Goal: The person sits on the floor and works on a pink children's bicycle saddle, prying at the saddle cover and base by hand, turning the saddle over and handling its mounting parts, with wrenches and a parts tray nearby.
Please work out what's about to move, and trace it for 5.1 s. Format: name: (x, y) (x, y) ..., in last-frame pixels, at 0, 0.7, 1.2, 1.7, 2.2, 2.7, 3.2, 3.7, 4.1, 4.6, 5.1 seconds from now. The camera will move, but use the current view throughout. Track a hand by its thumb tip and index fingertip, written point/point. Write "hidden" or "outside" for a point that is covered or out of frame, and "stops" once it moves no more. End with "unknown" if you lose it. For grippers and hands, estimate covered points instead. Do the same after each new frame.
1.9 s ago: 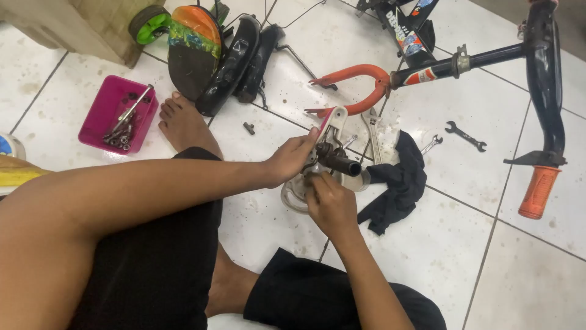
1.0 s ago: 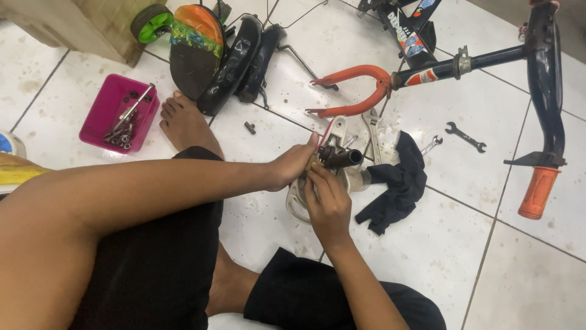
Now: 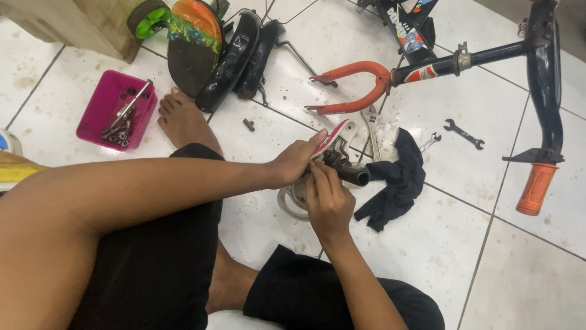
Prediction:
pink and white bicycle saddle with seat post: (325, 160) (313, 162) (319, 153) (314, 151) (325, 160) (325, 163) (328, 161) (321, 156) (313, 158) stops
small brown scouring pad: (316, 161) (326, 172) (337, 175) (344, 157) (334, 153) (341, 157) (361, 153) (365, 161) (350, 172) (353, 170) (355, 170)
left hand: (330, 130)/(327, 167) (327, 140)/(312, 151) (296, 173)/(314, 139) (303, 168)/(307, 153) (298, 177)/(307, 160) (292, 176)/(304, 162) (291, 175)/(304, 156) (288, 171)/(299, 151) (283, 172)/(291, 151) (282, 172)/(289, 153) (285, 174)/(292, 157)
right hand: (314, 167)/(311, 164) (331, 177)/(333, 171) (339, 177)/(349, 176) (346, 164)/(356, 152) (337, 160)/(333, 152) (343, 161)/(336, 159) (362, 159)/(354, 158) (370, 169)/(370, 162) (358, 177)/(356, 171) (358, 175)/(359, 164) (361, 172)/(355, 168)

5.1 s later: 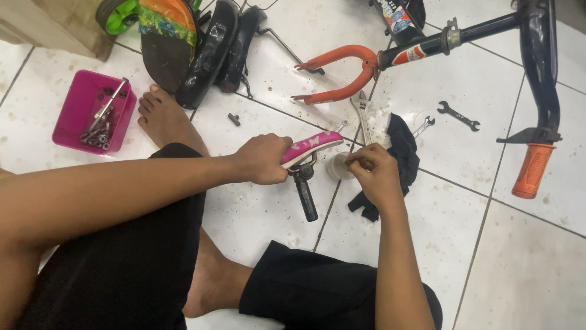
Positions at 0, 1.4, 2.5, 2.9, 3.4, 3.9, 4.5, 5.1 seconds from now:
small brown scouring pad: (348, 162) (344, 161) (349, 161) (348, 162) (350, 161) (353, 161) (357, 149) (319, 147)
left hand: (275, 169)/(283, 151) (275, 168)/(280, 156) (280, 166)/(282, 154) (280, 165)/(281, 155) (281, 166)/(281, 158) (286, 167)/(290, 153) (280, 169)/(297, 159) (283, 176)/(301, 161)
right hand: (353, 164)/(347, 160) (351, 169)/(348, 156) (350, 163)/(352, 156) (350, 162)/(351, 157) (351, 162)/(353, 159) (350, 162)/(356, 158) (350, 151)/(359, 146) (318, 155)/(314, 143)

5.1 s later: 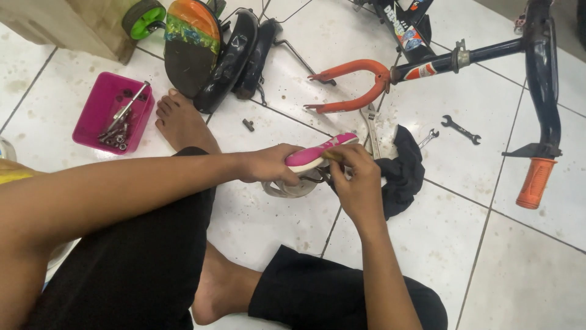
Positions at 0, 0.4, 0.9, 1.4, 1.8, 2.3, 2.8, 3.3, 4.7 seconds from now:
small brown scouring pad: (331, 156) (324, 161) (324, 164) (332, 161) (327, 161) (323, 166) (332, 158) (313, 168) (321, 165)
left hand: (294, 182)/(310, 168) (294, 185)/(312, 171) (294, 187)/(314, 170) (295, 187)/(315, 168) (291, 188)/(317, 169) (289, 188)/(317, 171) (285, 186)/(318, 169) (286, 187)/(320, 172) (290, 188)/(323, 163)
right hand: (331, 163)/(327, 151) (329, 165)/(320, 159) (330, 166)/(321, 162) (338, 165)/(329, 160) (331, 167)/(322, 162) (328, 169)/(319, 163) (337, 164)/(327, 157) (319, 169)/(308, 164) (327, 167)/(316, 160)

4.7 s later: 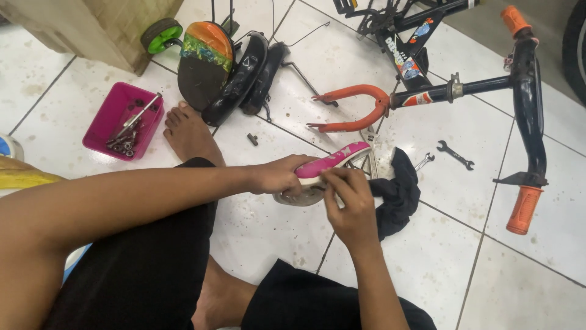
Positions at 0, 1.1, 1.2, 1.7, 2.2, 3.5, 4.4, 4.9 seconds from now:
pink and white bicycle saddle with seat post: (320, 171) (322, 178) (322, 175) (323, 173) (324, 175) (322, 170) (376, 154) (409, 172)
small brown scouring pad: (325, 179) (333, 179) (317, 188) (337, 172) (342, 173) (329, 174) (373, 198) (438, 248)
left hand: (293, 199)/(325, 177) (288, 203)/(326, 178) (288, 201)/(325, 176) (291, 203)/(328, 169) (288, 201)/(324, 168) (294, 199)/(327, 168) (337, 216)/(365, 148) (371, 273)/(397, 173)
right hand: (331, 180)/(321, 173) (331, 182)/(329, 179) (318, 192)/(315, 187) (339, 177)/(332, 174) (346, 175)/(340, 172) (333, 179)/(328, 175) (375, 202)/(367, 199) (440, 266)/(443, 249)

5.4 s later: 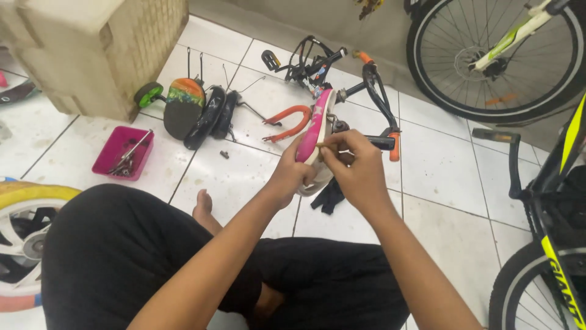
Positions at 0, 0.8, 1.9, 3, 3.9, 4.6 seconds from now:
pink and white bicycle saddle with seat post: (319, 136) (313, 143) (309, 154) (309, 156) (310, 158) (311, 161)
small brown scouring pad: (321, 145) (305, 149) (296, 164) (289, 169) (293, 166) (296, 181)
left hand: (306, 184)/(319, 139) (296, 137)/(310, 153) (290, 149)/(312, 160) (287, 149)/(310, 159) (290, 153)/(313, 163) (288, 153)/(312, 164)
right hand: (322, 151)/(325, 144) (306, 157)/(304, 146) (296, 176)/(300, 163) (290, 179)/(291, 163) (292, 177)/(293, 164) (297, 191)/(294, 178)

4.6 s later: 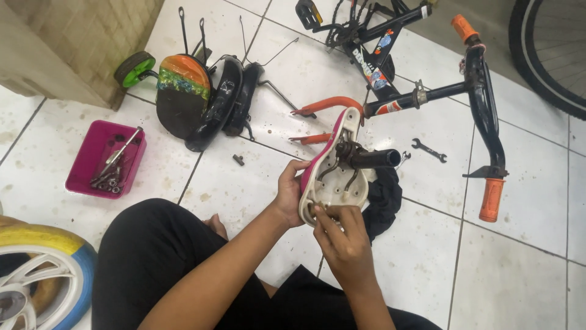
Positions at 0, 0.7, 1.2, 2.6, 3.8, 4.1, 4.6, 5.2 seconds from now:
pink and white bicycle saddle with seat post: (336, 170) (333, 163) (333, 163) (325, 161) (323, 158) (317, 153) stops
small brown scouring pad: (316, 209) (328, 209) (322, 207) (313, 208) (308, 209) (320, 207) (341, 198) (333, 204)
left hand: (304, 162)/(335, 170) (297, 157)/(333, 159) (299, 158)/(333, 158) (300, 154)/(322, 157) (289, 155)/(314, 152) (279, 149)/(309, 142) stops
right hand: (317, 223)/(314, 206) (329, 220)/(328, 208) (325, 219)/(323, 206) (314, 214)/(307, 210) (306, 212)/(302, 215) (319, 210)/(316, 213) (342, 201)/(340, 206) (330, 208)/(329, 213)

